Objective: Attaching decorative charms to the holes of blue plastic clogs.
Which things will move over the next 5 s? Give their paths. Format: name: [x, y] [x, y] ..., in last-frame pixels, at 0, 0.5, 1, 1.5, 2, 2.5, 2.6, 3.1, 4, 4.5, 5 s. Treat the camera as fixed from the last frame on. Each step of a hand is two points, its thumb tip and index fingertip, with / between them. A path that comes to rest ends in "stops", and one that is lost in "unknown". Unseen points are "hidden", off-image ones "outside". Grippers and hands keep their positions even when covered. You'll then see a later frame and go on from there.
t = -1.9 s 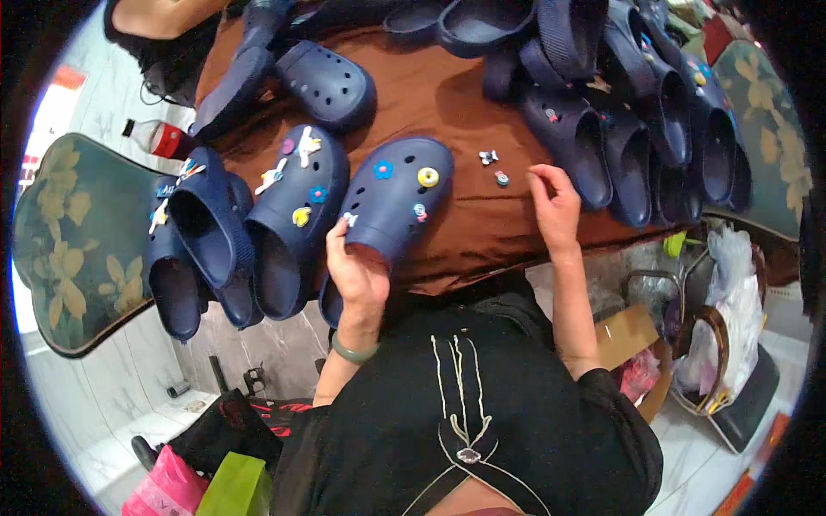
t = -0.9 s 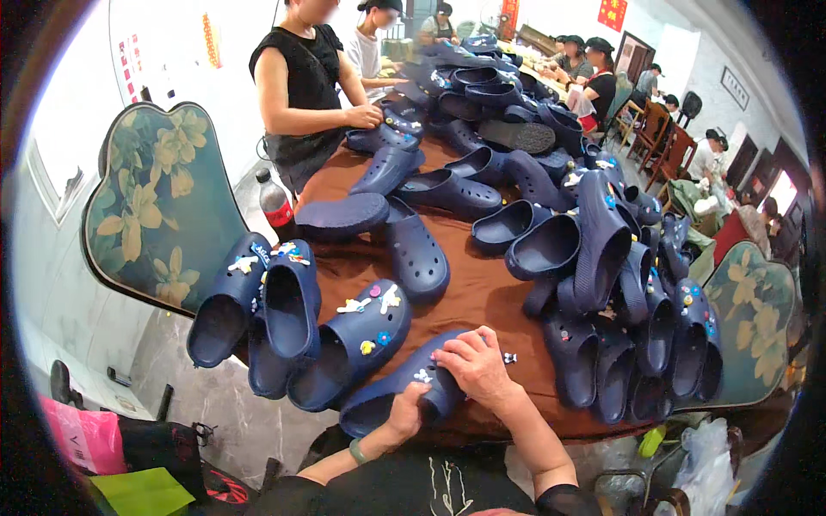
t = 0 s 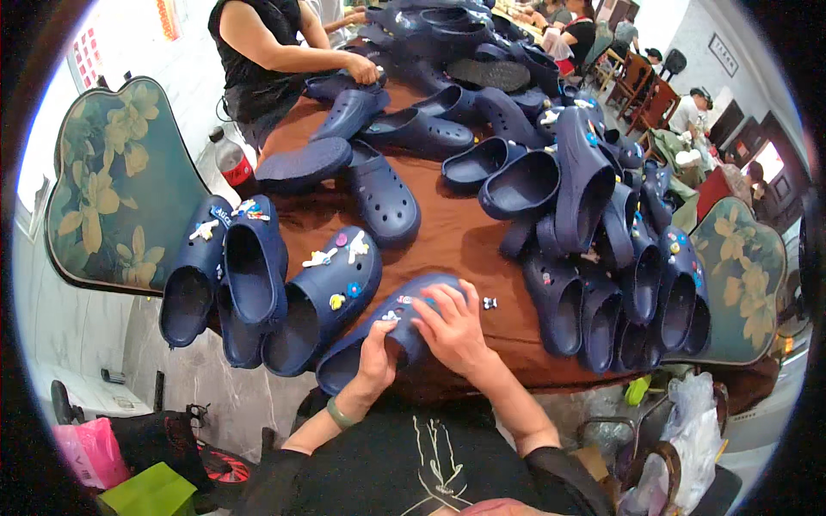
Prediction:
navy clog with charms: [385, 335] [404, 323] [403, 317] [403, 312] [391, 320] [390, 314] [392, 314] [395, 319] [456, 291] [579, 285] [693, 300]
pink and teal charm: [405, 301] [402, 290] [384, 286] [391, 282] [388, 289] [387, 284] [386, 283] [388, 290] [410, 278] [557, 256] [709, 259]
small white and black charm: [489, 303] [489, 303] [489, 305] [459, 318] [426, 318] [421, 313] [420, 313] [428, 325] [469, 312] [625, 294] hidden
left hand: [387, 321]/[400, 311] [411, 325]/[416, 313] [395, 301]/[410, 306] [405, 311]/[418, 308] [415, 332]/[416, 321] [414, 332]/[413, 325] [414, 331]/[414, 322] [422, 342]/[418, 331] [447, 352]/[451, 320] [442, 361]/[451, 360] [450, 353]/[456, 349]
right hand: [420, 321]/[421, 303] [521, 318]/[522, 316] [490, 310]/[494, 299] [456, 321]/[463, 310] [431, 333]/[429, 319] [429, 341]/[420, 318] [429, 339]/[420, 316] [442, 336]/[437, 323] [437, 379]/[478, 324] [565, 359]/[592, 331] [685, 348]/[692, 340]

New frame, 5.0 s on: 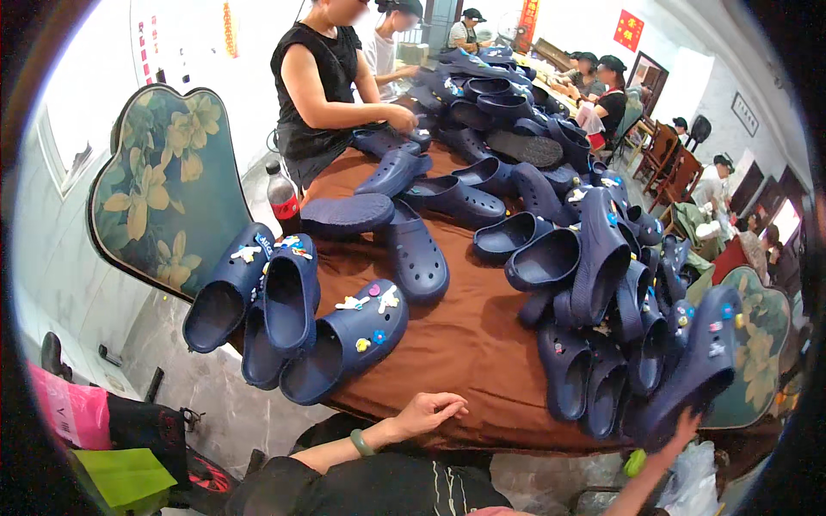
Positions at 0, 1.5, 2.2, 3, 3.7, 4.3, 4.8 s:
navy clog with charms: [697, 368] [716, 370] stops
navy clog with charms: [290, 294] [290, 294] [290, 294] [289, 280] [424, 392] [422, 378] [425, 381]
white and blue long-eared character charm: hidden hidden hidden [287, 231] [465, 363] [460, 350] [462, 351]
red heart and white lettering charm: hidden hidden hidden [290, 255] [447, 401] [452, 389] [455, 394]
left hand: [460, 406]/[466, 404] [459, 409]/[464, 405] [278, 316]/[286, 311] [257, 245]/[288, 238] [432, 382]/[448, 385] [445, 384]/[452, 376] [447, 388]/[456, 384]
right hand: [686, 414]/[695, 406] [731, 377]/[743, 368] [510, 405]/[510, 400] [508, 405]/[508, 399] [485, 373]/[489, 350] [454, 375]/[468, 344] [456, 375]/[471, 346]

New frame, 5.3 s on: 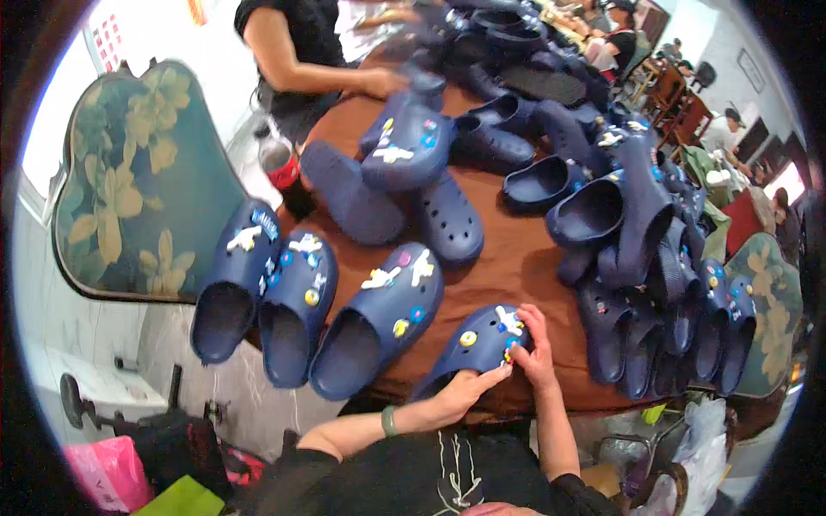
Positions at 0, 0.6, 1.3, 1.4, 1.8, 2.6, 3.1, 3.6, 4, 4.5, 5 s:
navy clog with charms: [471, 355] [471, 354] [460, 347] [459, 343] [462, 352] stops
white and blue long-eared character charm: [510, 321] [509, 321] [499, 313] [497, 308] [502, 319] [510, 316] [512, 314] [532, 316] [547, 317] stops
blue flower charm: [514, 346] [510, 343] [500, 331] [498, 326] [502, 338] [506, 337] [509, 337] [515, 338] [514, 338] [521, 298] [528, 303]
left hand: [505, 366]/[510, 360] [504, 368]/[510, 363] [493, 352]/[498, 344] [491, 345]/[498, 340] [492, 355]/[498, 354] [479, 342]/[484, 324] [482, 343]/[487, 323] [482, 335]/[494, 329] [477, 333]/[492, 331] [475, 333]/[486, 326] [470, 331]/[482, 326]
right hand: [509, 349]/[518, 314] [506, 348]/[517, 314] [498, 339]/[503, 303] [498, 335]/[499, 299] [500, 343]/[504, 309] [508, 326]/[495, 301] [497, 310]/[503, 302] [521, 278]/[532, 293] [523, 321]/[519, 306] [524, 300]/[514, 298] [504, 361]/[492, 339]

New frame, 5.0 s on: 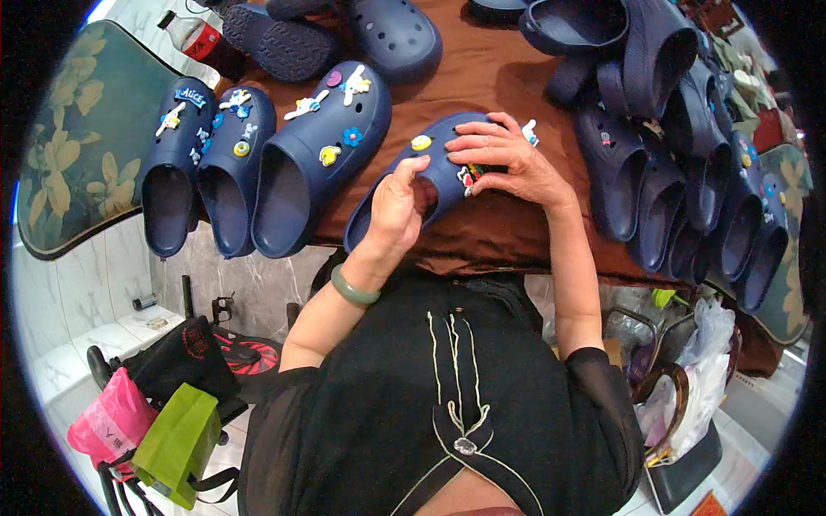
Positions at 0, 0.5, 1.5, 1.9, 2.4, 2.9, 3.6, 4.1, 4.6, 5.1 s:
white and blue long-eared character charm: [529, 133] [529, 133] [529, 133] [529, 133] [529, 133] [529, 133] [529, 133] [529, 133] [530, 139] [481, 154]
multicolored block charm: [472, 170] hidden hidden hidden hidden [525, 149] [528, 156] hidden hidden hidden
red heart and white lettering charm: [466, 182] [467, 175] [471, 185] [471, 183] [470, 189] [463, 170] [471, 180] [473, 192] [461, 207] [464, 212]
left hand: [422, 153]/[440, 148] [415, 150]/[430, 152] [421, 163]/[429, 169] [428, 163]/[437, 166] [452, 179]/[458, 185] [431, 153]/[448, 155] [441, 169]/[453, 174] [442, 175]/[456, 181] [437, 191]/[453, 170] [437, 201]/[449, 186]
right hand: [473, 193]/[453, 163] [463, 165]/[466, 157] [478, 172]/[485, 175] [474, 174]/[478, 168] [478, 176]/[484, 180] [536, 144]/[529, 139] [464, 187]/[468, 173] [537, 146]/[543, 133] [533, 149]/[532, 126] [509, 171]/[502, 148]

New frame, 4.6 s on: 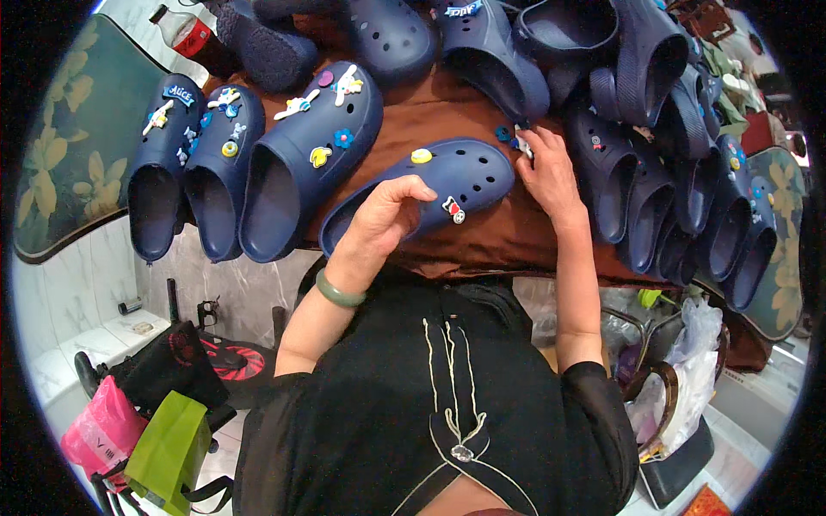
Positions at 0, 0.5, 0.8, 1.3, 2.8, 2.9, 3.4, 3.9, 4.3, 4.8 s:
white and blue long-eared character charm: [523, 142] [479, 156] [474, 162] [469, 158] [483, 173] [482, 174] [482, 169] [481, 176] [520, 129] [473, 149]
red heart and white lettering charm: [453, 209] [456, 215] [457, 216] [453, 210] [457, 228] [457, 231] [454, 218] [457, 218] [453, 208] [452, 209]
left hand: [429, 193]/[445, 172] [429, 203]/[442, 188] [429, 207]/[440, 194] [431, 200]/[440, 194] [430, 232]/[444, 191] [429, 236]/[444, 197] [440, 222]/[454, 195] [444, 220]/[459, 184] [434, 208]/[449, 196] [437, 212]/[446, 168]
right hand: [524, 152]/[524, 129] [501, 173]/[495, 150] [510, 173]/[492, 155] [487, 178]/[484, 161] [495, 181]/[490, 162] [494, 185]/[490, 164] [487, 173]/[489, 163] [491, 187]/[487, 169] [529, 133]/[513, 135] [497, 163]/[488, 147]

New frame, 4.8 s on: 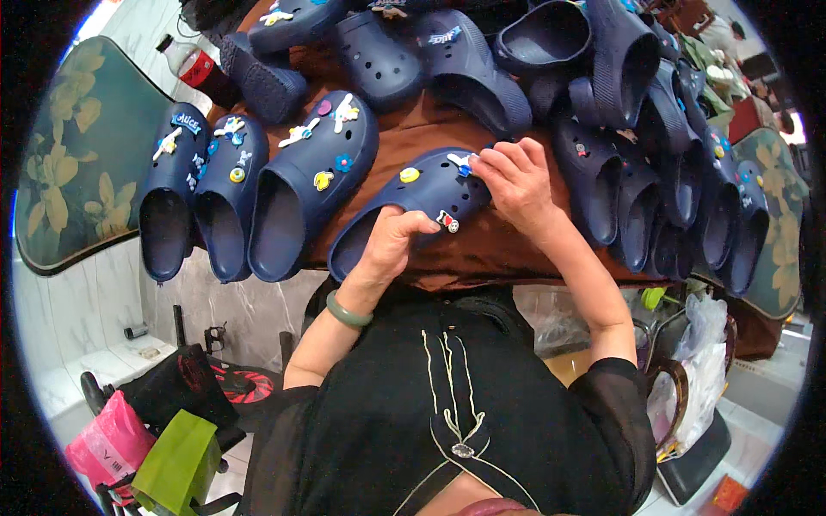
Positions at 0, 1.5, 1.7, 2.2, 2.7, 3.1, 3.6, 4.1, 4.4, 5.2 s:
navy clog with charms: [410, 206] [393, 200] [394, 198] [392, 202] [391, 205] [390, 205] [401, 214] stops
white and blue long-eared character charm: [463, 164] [420, 149] [423, 148] [430, 153] [429, 155] [426, 153] [445, 167] stops
blue flower charm: [490, 148] [490, 148] [489, 147] [442, 181] [434, 184] [430, 182] [448, 196] stops
multicolored block charm: hidden [513, 181] [513, 181] [513, 181] [513, 181] [513, 181] [513, 181] [511, 175] [503, 191] [443, 210]
red heart and white lettering charm: [448, 222] [417, 205] [419, 204] [425, 211] [427, 212] [422, 210] [436, 226] stops
left hand: [434, 226]/[440, 184] [395, 206]/[405, 196] [402, 204]/[411, 190] [411, 216]/[414, 188] [414, 220]/[417, 197] [409, 217]/[416, 194] [424, 234]/[434, 209] [424, 227]/[434, 211] [422, 217]/[425, 201] [424, 225]/[429, 211]
right hand: [487, 176]/[478, 162] [508, 167]/[508, 157] [490, 153]/[494, 140] [452, 177]/[450, 173] [443, 196]/[443, 177] [435, 199]/[439, 183] [455, 198]/[465, 156] [511, 183]/[514, 168] [508, 188]/[504, 182] [453, 215]/[453, 204]

